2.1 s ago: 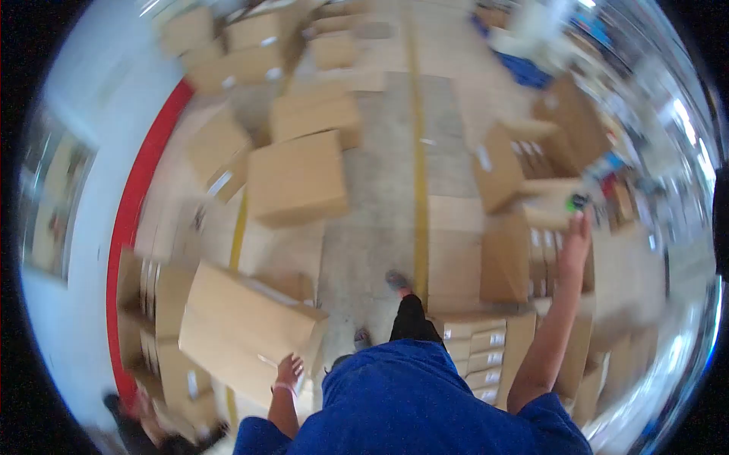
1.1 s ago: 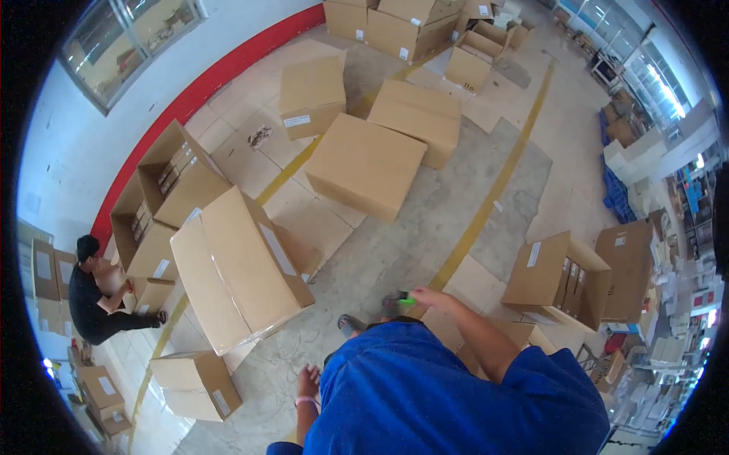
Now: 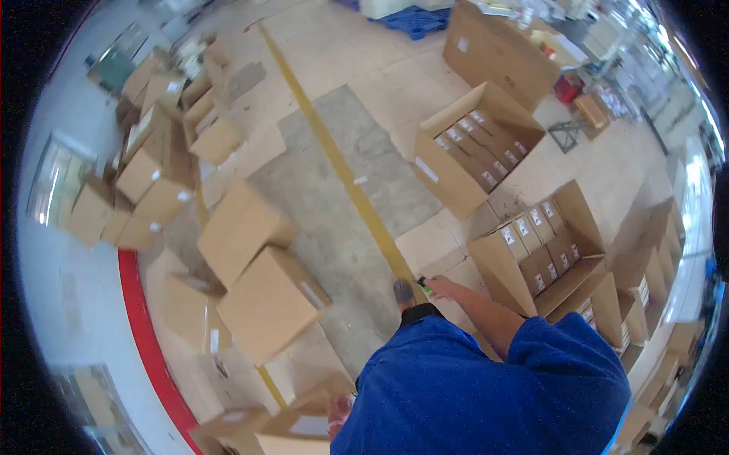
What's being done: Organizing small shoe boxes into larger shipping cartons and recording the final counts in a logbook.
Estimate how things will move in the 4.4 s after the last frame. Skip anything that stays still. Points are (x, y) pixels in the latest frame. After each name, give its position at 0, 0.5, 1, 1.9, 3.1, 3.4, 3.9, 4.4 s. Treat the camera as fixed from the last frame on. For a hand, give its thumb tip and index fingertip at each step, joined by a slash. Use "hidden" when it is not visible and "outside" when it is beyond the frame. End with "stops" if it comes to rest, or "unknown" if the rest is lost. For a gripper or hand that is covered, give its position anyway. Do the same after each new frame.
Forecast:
small green and black tool: (425, 284) (428, 228) (415, 240) (510, 133) (609, 289) (556, 350) (500, 265) (469, 300)
left hand: (327, 388)/(335, 390) (285, 312)/(292, 311) (286, 111)/(288, 116) (435, 44)/(430, 47) (499, 79)/(499, 86) (510, 79)/(509, 86) (526, 103)/(523, 109) (525, 120)/(522, 123)
right hand: (423, 276)/(424, 282) (429, 221)/(433, 234) (416, 236)/(412, 248) (500, 124)/(503, 142) (604, 277)/(598, 315) (555, 334)/(533, 367) (501, 267)/(485, 292) (466, 284)/(431, 310)

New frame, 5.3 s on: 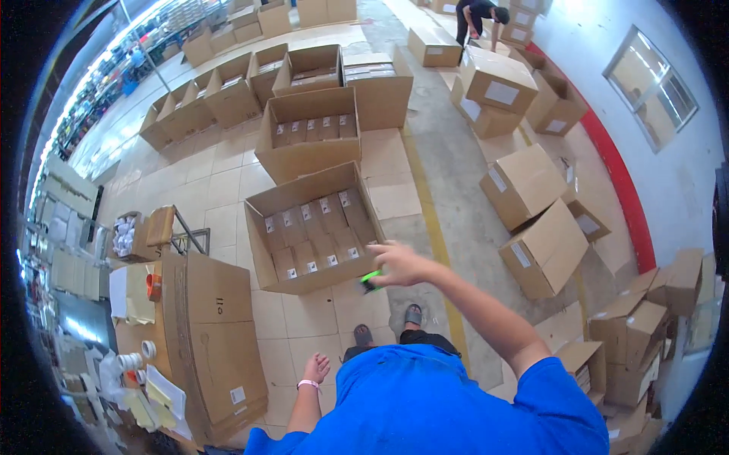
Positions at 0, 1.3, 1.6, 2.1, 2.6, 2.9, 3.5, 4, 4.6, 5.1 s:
small green and black tool: (371, 281) (456, 28) (496, 60) (570, 74) (553, 185) (478, 330) (516, 281) (463, 394) (479, 330) (483, 337)
left hand: (314, 349)/(319, 348) (315, 360)/(315, 356) (300, 342)/(305, 340) (317, 321)/(320, 320) (337, 358)/(338, 358) (357, 351)/(351, 348) (339, 133)/(338, 98) (492, 40)/(480, 19) (568, 58)/(537, 69) (639, 104)/(638, 76)
right hand: (376, 272)/(380, 260) (457, 39)/(476, 37) (495, 58)/(507, 61) (577, 82)/(584, 81) (562, 190)/(559, 193) (483, 316)/(480, 324) (525, 280)/(514, 283) (463, 390)/(455, 392) (487, 332)/(478, 332) (490, 340)/(478, 340)

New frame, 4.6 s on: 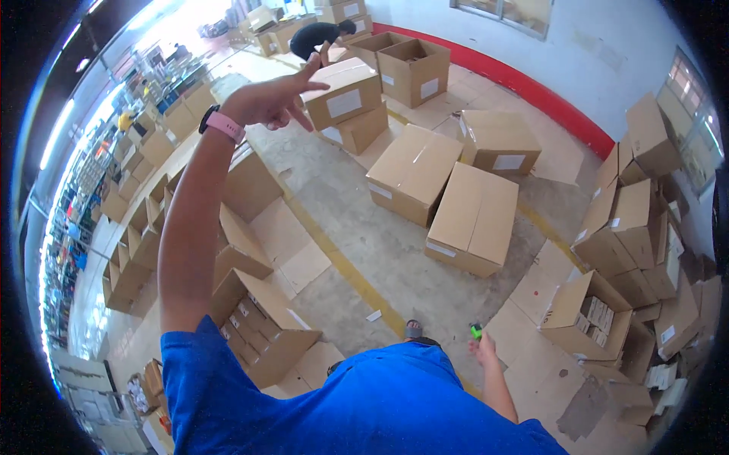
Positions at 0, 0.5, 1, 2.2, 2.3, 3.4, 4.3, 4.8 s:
small green and black tool: (475, 331) (484, 334) (463, 380) (504, 255) (469, 256) (302, 154) (253, 82) (365, 122)
left hand: (321, 64)/(323, 92) (426, 31)/outside (522, 86)/(505, 57) (350, 384)/(356, 385) (346, 340)/(351, 341) (289, 248)/(295, 251) (269, 225)/(273, 222) (240, 168)/(244, 171)
right hand: (484, 329)/(476, 333) (492, 333)/(481, 338) (472, 379)/(462, 383) (505, 260)/(507, 263) (468, 251)/(470, 254) (300, 148)/(307, 152) (251, 78)/(242, 85) (364, 118)/(363, 121)

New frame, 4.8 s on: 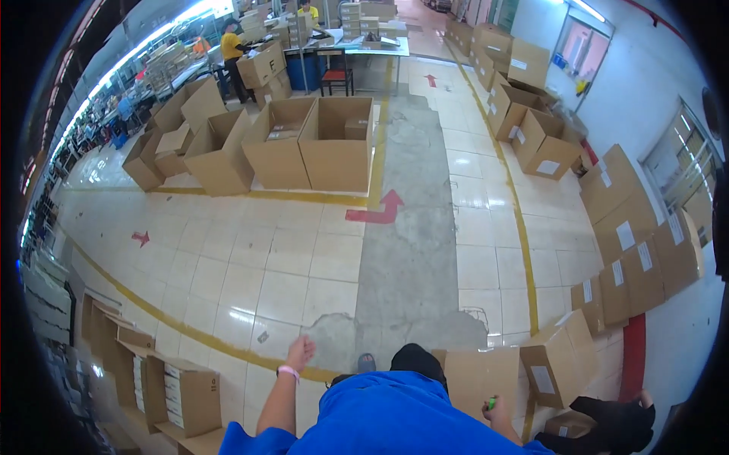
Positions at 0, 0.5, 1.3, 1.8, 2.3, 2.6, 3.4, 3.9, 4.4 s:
small green and black tool: (491, 404) (461, 331) (472, 255) (437, 165) (416, 119) (405, 116) hidden hidden hidden
left hand: (304, 335)/(309, 335) (315, 316)/(320, 318) (338, 198)/(340, 201) (406, 147)/(409, 155) (415, 114)/(419, 122) (403, 115)/(405, 121) (394, 104)/(393, 109) (434, 6)/(444, 5) outside
right hand: (496, 394)/(491, 398) (462, 319)/(457, 322) (472, 243)/(467, 249) (436, 154)/(434, 156) (415, 109)/(413, 111) (445, 122)/(444, 128) (476, 122)/(473, 126) (481, 118)/(479, 125) (477, 88)/(476, 92)

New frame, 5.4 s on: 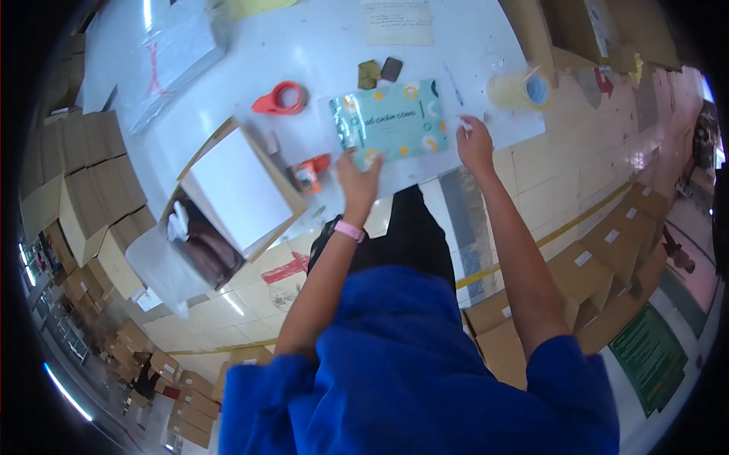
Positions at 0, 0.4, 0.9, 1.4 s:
teal patterned logbook: (390, 121) (405, 153) (429, 194) (451, 190)
blue and white pen: (453, 85) (477, 92) (515, 105) (477, 120)
left hand: (380, 157)/(353, 149) (380, 188)/(344, 187) (387, 228)/(371, 215) (422, 233)/(409, 218)
right hand: (460, 126)/(464, 116) (476, 111)/(480, 105) (518, 109)/(521, 100) (452, 114)/(443, 103)

